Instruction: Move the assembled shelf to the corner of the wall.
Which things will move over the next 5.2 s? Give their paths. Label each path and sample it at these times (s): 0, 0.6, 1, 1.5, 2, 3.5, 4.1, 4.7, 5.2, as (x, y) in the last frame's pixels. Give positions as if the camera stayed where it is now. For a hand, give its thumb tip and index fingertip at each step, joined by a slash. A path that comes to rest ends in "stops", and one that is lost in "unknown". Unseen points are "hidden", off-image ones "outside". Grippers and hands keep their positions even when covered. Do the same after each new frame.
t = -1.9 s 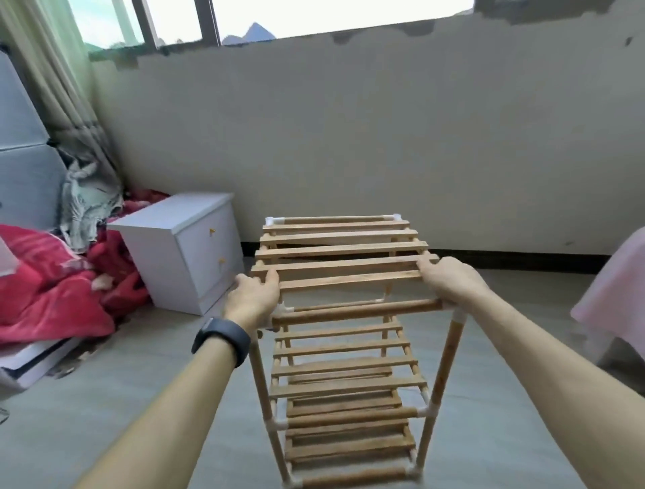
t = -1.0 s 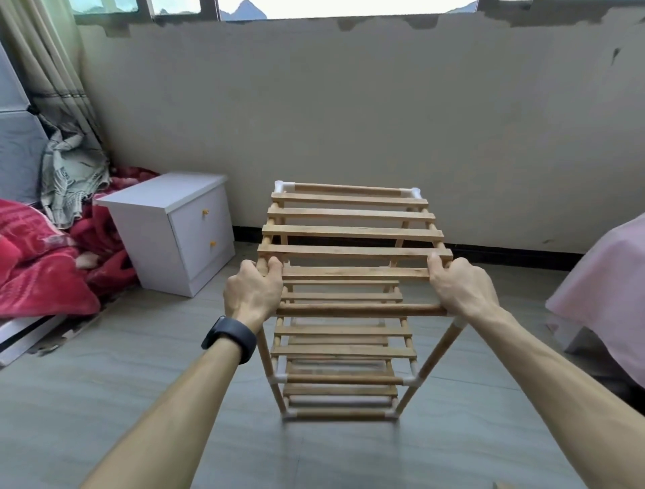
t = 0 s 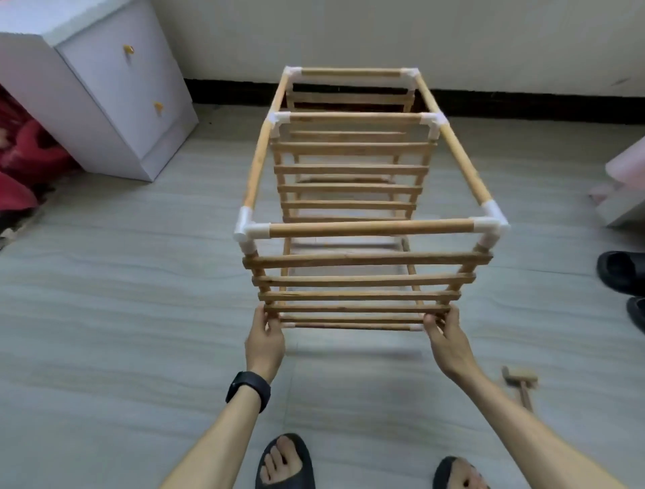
three-tier wooden slatted shelf: (358, 207) (354, 212) (355, 221) (352, 218) (360, 211) (360, 237) (360, 228) (364, 230) (365, 241)
left hand: (270, 313)/(278, 306) (263, 342)/(269, 328) (256, 214)/(263, 237) (234, 222)/(267, 252) (241, 259)/(261, 291) (267, 168)/(284, 187) (264, 174)/(284, 192) (268, 187)/(282, 196) (260, 189)/(277, 200)
right hand: (426, 315)/(433, 310) (444, 331)/(445, 320) (462, 212)/(456, 231) (456, 227)/(454, 259) (470, 262)/(471, 301) (365, 193)/(381, 174) (301, 171)/(310, 172) (294, 178)/(312, 176) (295, 190)/(313, 189)

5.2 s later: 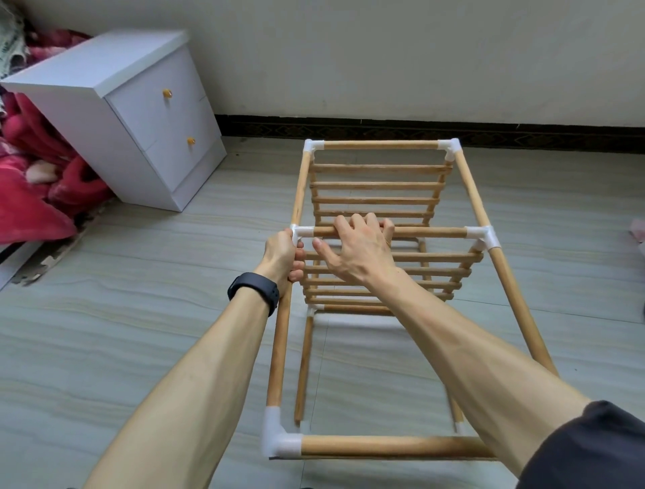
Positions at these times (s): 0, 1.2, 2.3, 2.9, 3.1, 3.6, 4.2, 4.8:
three-tier wooden slatted shelf: (391, 287) (395, 330) (403, 303) (410, 295) (407, 292) (399, 279) (400, 277) (397, 266)
left hand: (286, 232)/(302, 245) (291, 326)/(292, 330) (294, 331)/(308, 340) (291, 298)/(305, 316) (289, 288)/(302, 310) (289, 267)/(302, 303) (290, 267)/(303, 296) (273, 219)/(290, 255)
right hand: (320, 235)/(338, 232) (491, 384)/(530, 349) (537, 305)/(531, 323) (565, 338)/(527, 368) (538, 323)/(518, 323) (512, 292)/(510, 322) (517, 290)/(515, 316) (491, 239)/(508, 267)

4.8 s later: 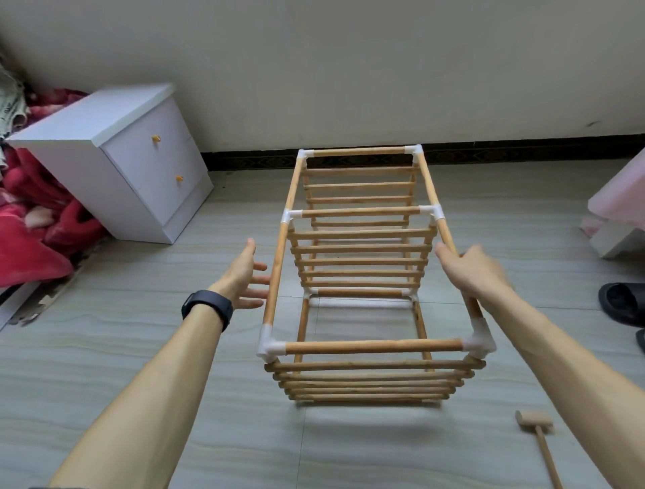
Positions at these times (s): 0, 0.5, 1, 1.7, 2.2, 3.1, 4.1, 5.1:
three-tier wooden slatted shelf: (365, 272) (362, 258) (364, 256) (367, 248) (375, 262) (396, 246) (407, 261) (423, 259)
left hand: (252, 240)/(270, 271) (293, 203)/(296, 226) (291, 205)/(296, 216) (270, 249)/(283, 253) (276, 271)/(286, 267) (409, 351)/(387, 315) (352, 379)/(352, 373) (387, 395)/(382, 386)
right hand: (437, 242)/(458, 265) (422, 203)/(424, 224) (438, 203)/(433, 218) (473, 235)/(458, 250) (481, 276)/(473, 282) (460, 286)/(479, 276) (347, 364)/(365, 347) (389, 341)/(394, 345)

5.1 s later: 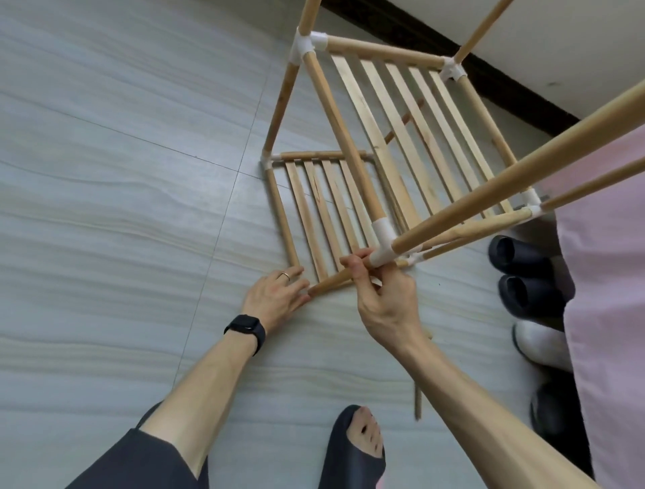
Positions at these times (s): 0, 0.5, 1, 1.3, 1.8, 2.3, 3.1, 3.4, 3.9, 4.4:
three-tier wooden slatted shelf: (413, 161) (407, 156) (406, 162) (414, 141) (478, 153) (480, 157) (471, 193) (439, 171) (438, 166) (455, 174)
left hand: (303, 302)/(299, 293) (304, 293)/(303, 284) (294, 292)/(305, 276) (280, 233)/(294, 218) outside outside/(631, 32) outside outside outside outside
right hand: (352, 255)/(351, 259) (345, 257)/(345, 257) (335, 262)/(333, 266) (325, 260)/(323, 275) (441, 253)/(435, 272) outside outside outside outside outside

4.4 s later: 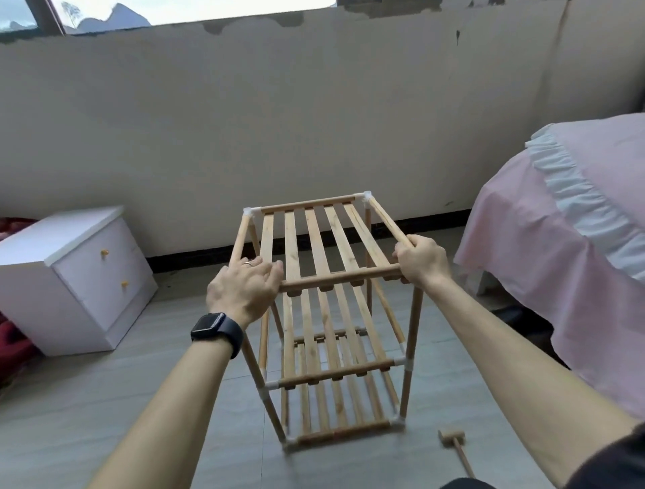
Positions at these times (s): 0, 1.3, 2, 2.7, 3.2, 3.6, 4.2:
small wooden mallet: (460, 452) (346, 399) (235, 279) (228, 252) (250, 273) (422, 401) (451, 455)
left hand: (275, 260)/(275, 274) (265, 268)/(261, 258) (238, 303)/(241, 312) (238, 303)/(243, 315) (243, 308)/(237, 302) (330, 313)/(312, 264) (335, 309)/(314, 266)
right hand: (400, 237)/(396, 247) (379, 406)/(382, 417) (274, 270)/(283, 288) (274, 271)/(278, 284) (299, 283)/(291, 294) (454, 435)/(442, 436) outside/(461, 468)

